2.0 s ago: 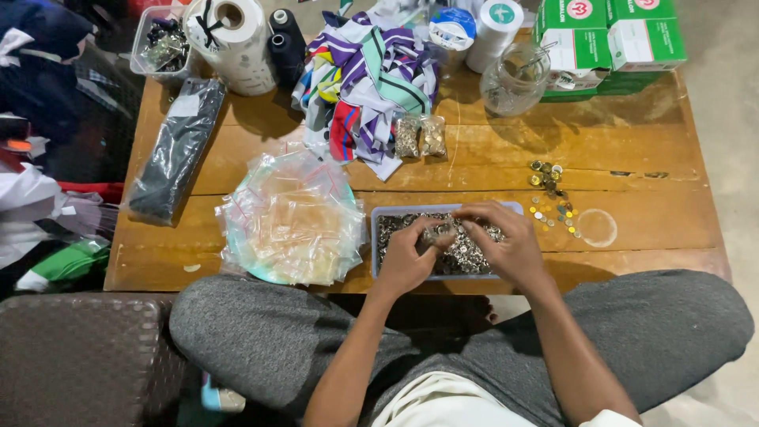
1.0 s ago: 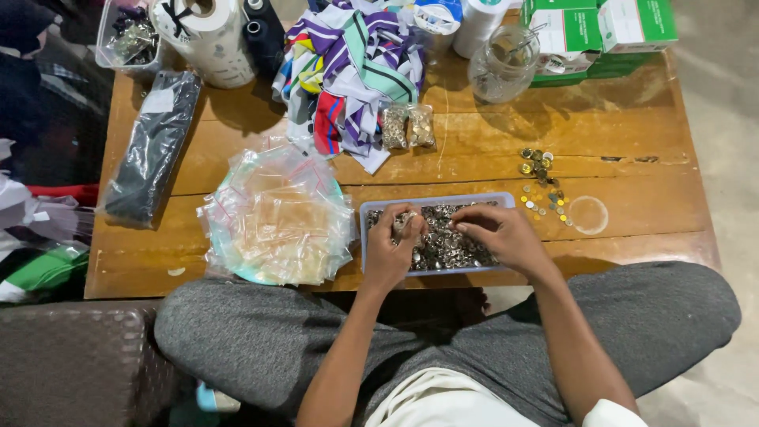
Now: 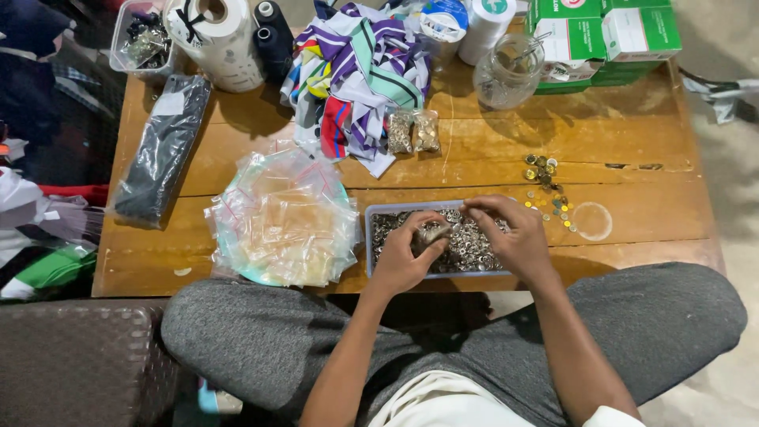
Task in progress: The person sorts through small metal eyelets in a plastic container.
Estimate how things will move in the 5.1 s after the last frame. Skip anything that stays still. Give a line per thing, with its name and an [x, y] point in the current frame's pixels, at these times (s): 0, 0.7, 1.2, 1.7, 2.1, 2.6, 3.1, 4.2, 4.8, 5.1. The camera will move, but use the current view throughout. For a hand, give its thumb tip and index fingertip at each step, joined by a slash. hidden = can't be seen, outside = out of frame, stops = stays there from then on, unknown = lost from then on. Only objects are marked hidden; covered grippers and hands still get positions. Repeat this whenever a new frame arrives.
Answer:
small clear bag filled with metal eyelets: [429, 234] [423, 230] [409, 227] [408, 227] [419, 229] [428, 232] [431, 230] [440, 239] [436, 235] [434, 234]
left hand: [447, 245]/[446, 225] [441, 236]/[433, 221] [434, 226]/[420, 215] [434, 223]/[421, 219] [443, 235]/[427, 221] [450, 241]/[437, 221] [452, 241]/[437, 220] [443, 258]/[446, 226] [434, 247]/[447, 222] [427, 243]/[440, 225]
right hand: [469, 212]/[463, 204] [462, 230]/[456, 221] [471, 221]/[469, 213] [459, 232]/[456, 222] [460, 228]/[456, 219] [458, 233]/[457, 222] [460, 227]/[456, 216] [449, 232]/[446, 223] stops

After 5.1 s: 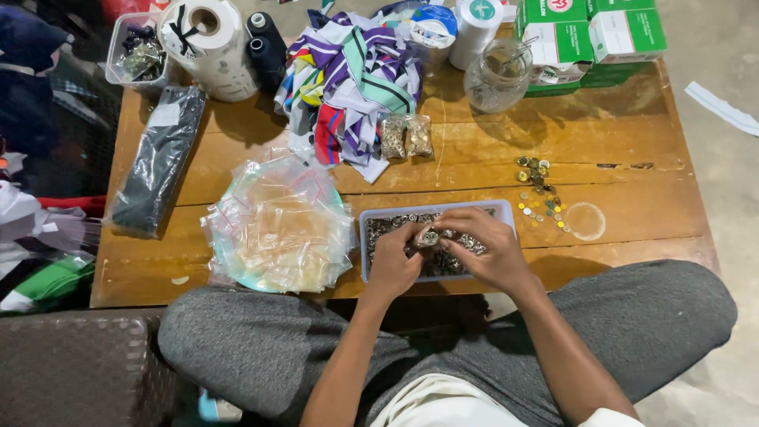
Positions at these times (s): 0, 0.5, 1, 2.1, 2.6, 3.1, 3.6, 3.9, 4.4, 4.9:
small clear bag filled with metal eyelets: [426, 238] [430, 242] [430, 242] [423, 242] [421, 238] [467, 156] [455, 141] [443, 139] stops
left hand: [419, 248]/[432, 230] [431, 250]/[439, 232] [441, 251]/[444, 230] [429, 233]/[437, 228] [424, 235]/[424, 230] [403, 227]/[405, 214] [408, 230]/[410, 220] [407, 230]/[409, 220] [405, 232]/[409, 224] [303, 239]/[300, 208]
right hand: [440, 241]/[434, 227] [444, 242]/[435, 227] [446, 242]/[434, 232] [435, 238]/[429, 233] [429, 238]/[426, 231] [473, 140]/[470, 130] [455, 124]/[453, 120] [447, 117]/[445, 112] [476, 134]/[466, 113] [459, 240]/[445, 226]

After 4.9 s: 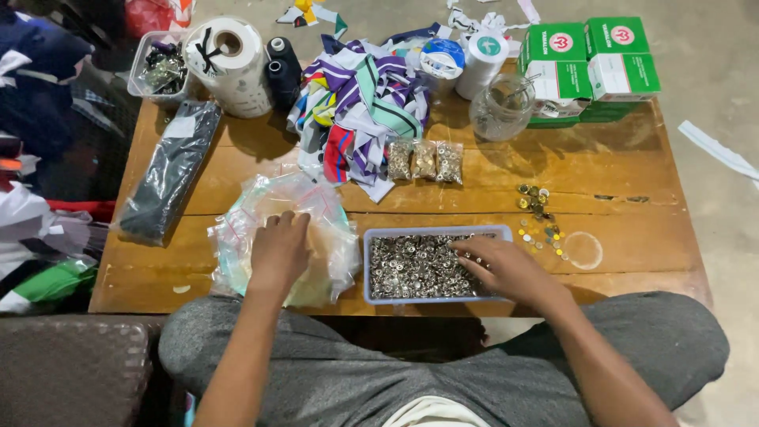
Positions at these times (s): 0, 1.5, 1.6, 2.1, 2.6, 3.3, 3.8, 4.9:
small clear zip bag: hidden [426, 254] [433, 255] [436, 268] [437, 264] [433, 263] [435, 265] [438, 274]
left hand: [307, 253]/[306, 221] [420, 251]/[399, 223] [449, 273]/[433, 230] [443, 284]/[447, 241] [451, 281]/[441, 241] [445, 276]/[439, 241] [443, 272]/[441, 244] [448, 289]/[447, 248]
right hand: [461, 261]/[448, 247] [448, 257]/[443, 249] [447, 257]/[441, 250] [445, 263]/[440, 257] [454, 260]/[441, 251] [450, 267]/[444, 259] [454, 269]/[440, 258] [458, 297]/[439, 273]

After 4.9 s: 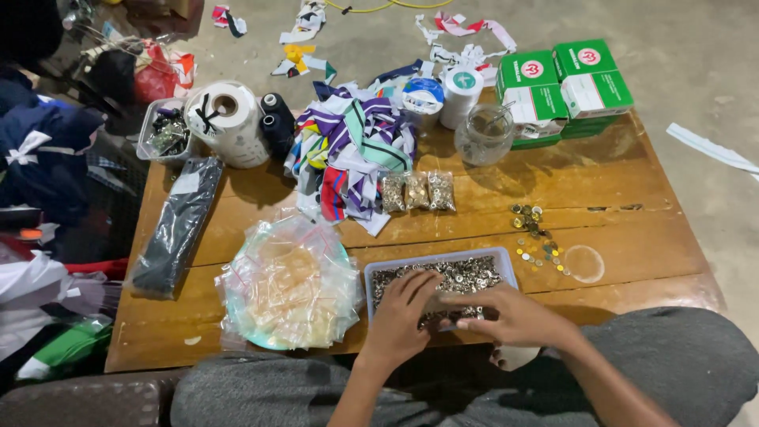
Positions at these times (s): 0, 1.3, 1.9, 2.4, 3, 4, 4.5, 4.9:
small clear zip bag: [436, 304] [424, 282] stops
left hand: [448, 318]/[442, 277] [438, 294]/[428, 267] [441, 296]/[428, 266] [442, 299]/[425, 267] [445, 297]/[428, 267] stops
right hand: [457, 325]/[437, 302] [448, 292]/[441, 277] [452, 287]/[445, 271] [457, 284]/[448, 267] [451, 290]/[442, 276] [453, 281]/[443, 275] [454, 287]/[443, 279] [450, 290]/[442, 278]

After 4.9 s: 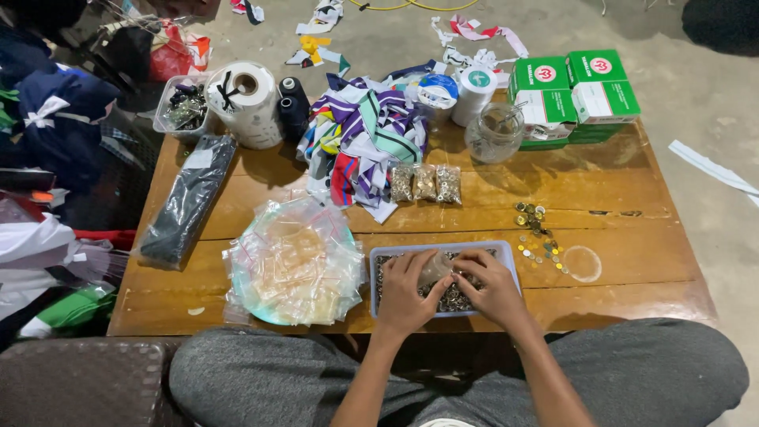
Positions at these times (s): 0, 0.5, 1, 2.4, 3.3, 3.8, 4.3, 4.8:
left hand: [455, 280]/[438, 252] [453, 280]/[439, 251] [458, 291]/[446, 262] [446, 274]/[432, 251] stops
right hand: [455, 277]/[448, 264] [457, 276]/[454, 267] [463, 268]/[461, 260] [439, 284]/[441, 273] [448, 265]/[437, 257] stops

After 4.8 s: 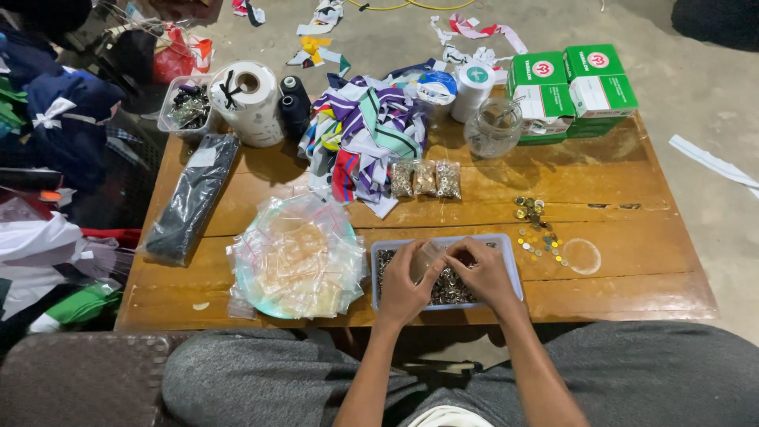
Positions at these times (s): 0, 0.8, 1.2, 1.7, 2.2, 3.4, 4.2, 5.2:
small clear zip bag: [426, 260] [425, 257] [422, 256] [404, 253] [400, 256] [402, 252] [435, 262] [439, 255]
left hand: [445, 262]/[431, 243] [441, 261]/[429, 243] [435, 257]/[427, 241] [412, 247]/[414, 235] [398, 244]/[405, 236] [418, 250]/[402, 235] [442, 275]/[435, 248] [435, 268]/[426, 242]
right hand: [445, 259]/[449, 255] [451, 256]/[443, 239] [448, 249]/[451, 238] [435, 273]/[433, 263] [444, 273]/[446, 265] [438, 274]/[436, 265] [451, 254]/[450, 252] [465, 262]/[468, 258]

